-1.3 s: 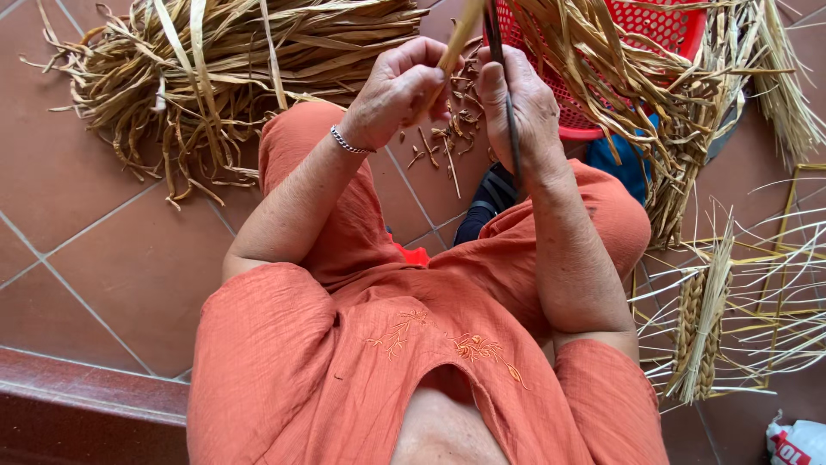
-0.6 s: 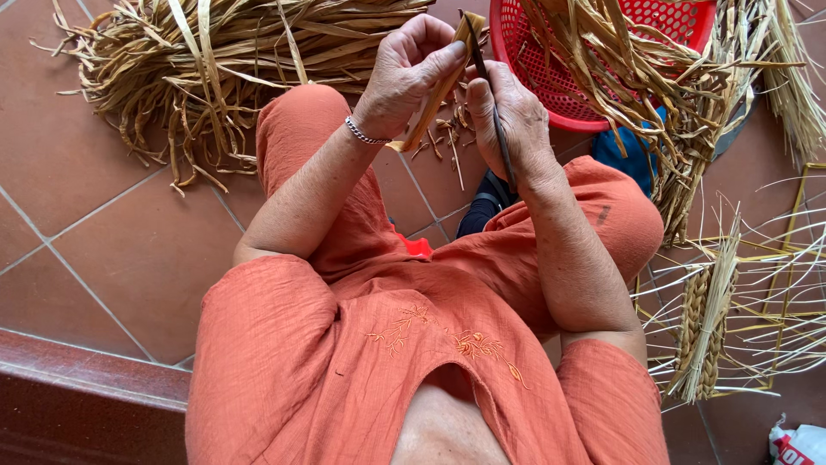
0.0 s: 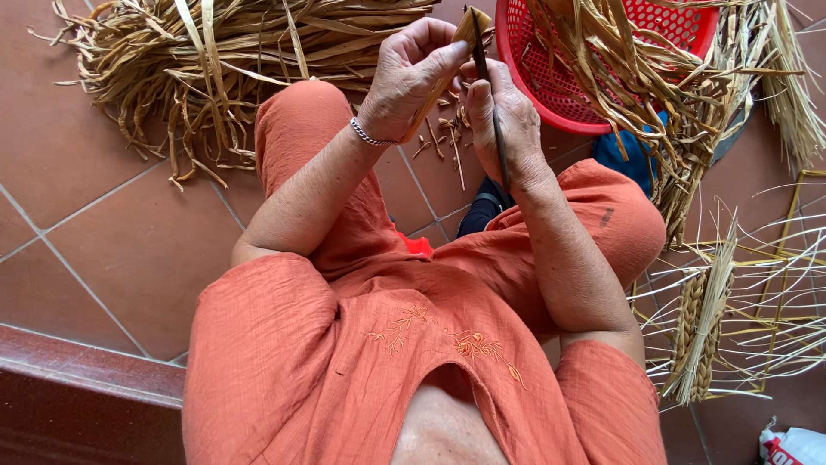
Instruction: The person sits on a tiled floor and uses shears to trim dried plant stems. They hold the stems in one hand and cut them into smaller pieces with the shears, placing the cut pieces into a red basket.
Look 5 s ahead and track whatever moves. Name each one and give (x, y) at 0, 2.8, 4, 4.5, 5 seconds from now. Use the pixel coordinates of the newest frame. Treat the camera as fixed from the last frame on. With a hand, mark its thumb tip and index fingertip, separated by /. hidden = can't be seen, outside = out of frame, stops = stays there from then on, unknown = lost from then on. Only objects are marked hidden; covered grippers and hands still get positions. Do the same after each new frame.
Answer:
black metal shears: (489, 93) (532, 36) (501, 62) (544, 101) (594, 147)
handful of dried plant stems: (445, 67) (417, 9) (453, 59) hidden hidden
left hand: (456, 46)/(464, 44) outside (472, 26)/(478, 37) unknown
right hand: (478, 84)/(472, 65) (554, 21)/(506, 37) (496, 68)/(487, 70) unknown

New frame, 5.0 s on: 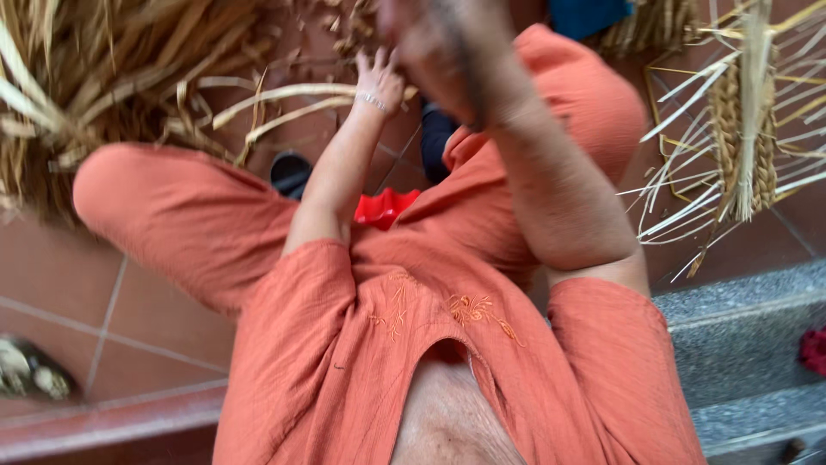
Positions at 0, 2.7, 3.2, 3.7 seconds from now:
black metal shears: (452, 32) outside outside outside

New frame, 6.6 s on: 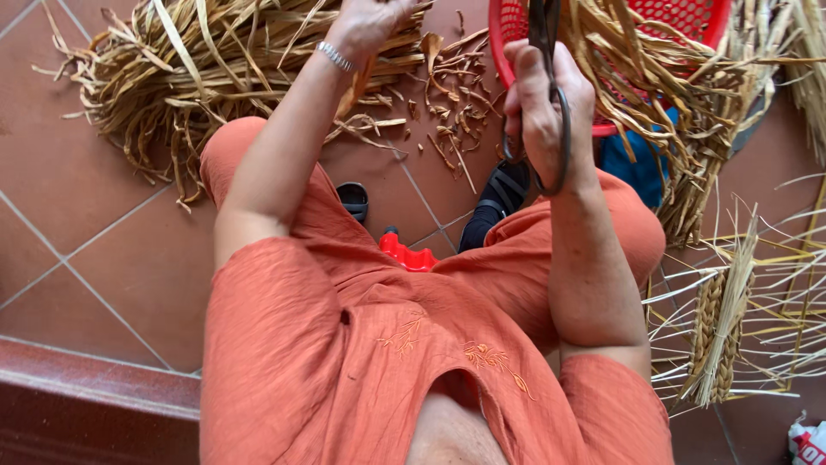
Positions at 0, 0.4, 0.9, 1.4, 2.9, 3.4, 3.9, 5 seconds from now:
black metal shears: (541, 58) (561, 80) (491, 84) (483, 104) (532, 96) (521, 90) (498, 101) (531, 99)
handful of dried plant stems: (368, 45) (421, 118) (411, 90) (411, 96) hidden (393, 36) (429, 93) (268, 87)
left hand: outside/(429, 10) (467, 117)/(481, 111) (451, 53)/(456, 51) (446, 55)/(451, 61) unknown
right hand: (533, 55)/(511, 58) (526, 60)/(531, 65) (491, 99)/(465, 85) (478, 110)/(468, 108) (524, 97)/(511, 100) (514, 90)/(508, 94) (491, 108)/(485, 100) (537, 106)/(506, 101)

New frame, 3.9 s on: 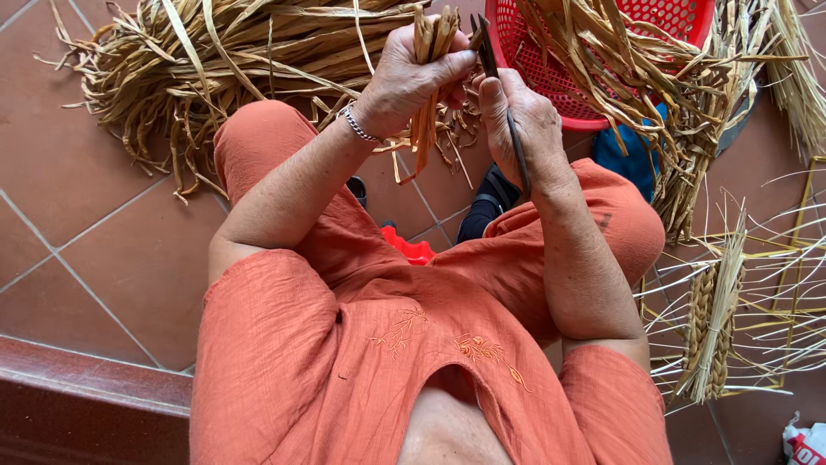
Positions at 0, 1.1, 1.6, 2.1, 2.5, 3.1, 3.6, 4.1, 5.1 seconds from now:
black metal shears: (497, 84) (529, 79) (529, 73) (513, 71) (511, 69) (514, 77) (493, 91) (509, 65) (507, 65)
handful of dried plant stems: (430, 78) (270, 78) (318, 56) (368, 33) (439, 42) (442, 62) (433, 72) (423, 112) (465, 28)
left hand: (464, 54)/(469, 52) (317, 37)/(319, 48) unknown
right hand: (490, 86)/(484, 86) (536, 80)/(504, 85) (531, 78)/(507, 88) (510, 70)/(496, 81) (509, 68)/(496, 74) (512, 85)/(494, 82) (489, 96)/(481, 93) (479, 79)/(485, 64) (466, 73)/(492, 8)

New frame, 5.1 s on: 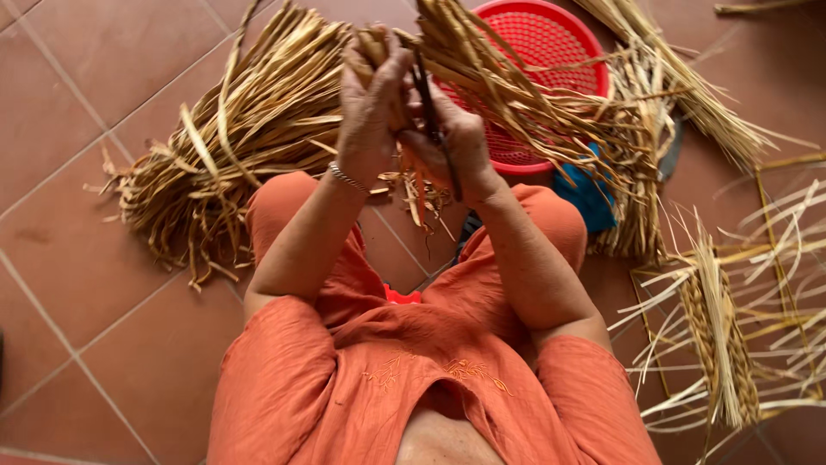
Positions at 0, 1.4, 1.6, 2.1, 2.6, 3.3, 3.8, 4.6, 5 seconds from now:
black metal shears: (430, 116) (542, 110) (503, 139) (460, 224) (431, 248) (461, 119) (458, 128) (453, 129) (448, 132)
handful of dried plant stems: (394, 97) (468, 122) (444, 147) (378, 171) (372, 159) (344, 116) (347, 124) stops
left hand: (400, 56)/(383, 47) (419, 176)/(442, 192) (412, 164)/(468, 176) (341, 116)/(355, 121) (363, 76)/(369, 95) (359, 111)/(369, 109) (362, 123)/(369, 120) (361, 127)/(365, 126) (361, 130)/(367, 128)
right hand: (402, 127)/(409, 80) (510, 89)/(525, 78) (463, 128)/(480, 112) (446, 243)/(456, 223) (433, 259)/(423, 240) (468, 115)/(442, 127) (470, 120)/(442, 146) (472, 126)/(437, 152) (473, 128)/(428, 147)

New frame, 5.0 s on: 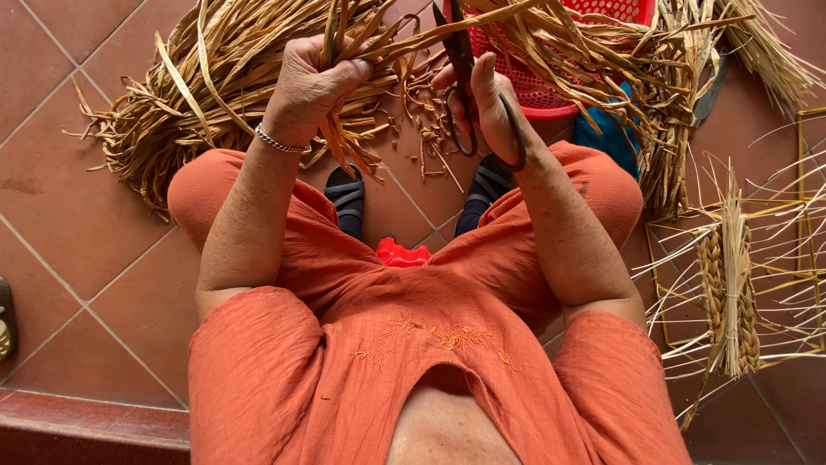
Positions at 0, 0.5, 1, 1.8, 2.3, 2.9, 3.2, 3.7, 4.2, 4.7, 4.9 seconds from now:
black metal shears: (465, 67) (491, 60) (516, 52) (496, 61) (458, 79) (461, 88) (464, 70) (474, 62) (496, 48) (548, 41) (490, 60)
handful of dried plant stems: (342, 54) (313, 46) (307, 56) (344, 63) (360, 80) (375, 94) (372, 91) (339, 81) (337, 83) (303, 69) (294, 69)
left hand: (362, 64)/(369, 62) (328, 53)/(333, 46) (323, 62)/(329, 54) (350, 74)/(355, 70) (371, 92)/(374, 91) (381, 108)/(388, 105) (384, 105)/(390, 105) (336, 68)/(362, 47) (325, 91)/(351, 82) (315, 69)/(326, 46) (317, 49)/(327, 49)
right hand: (496, 62)/(439, 85) (512, 57)/(466, 65) (542, 47)/(487, 52) (498, 71)/(482, 54) (458, 85)/(458, 87) (444, 107)/(449, 65) (466, 85)/(462, 85) (498, 55)/(453, 75) (539, 34)/(460, 54) (585, 37)/(521, 41) (526, 55)/(464, 73)

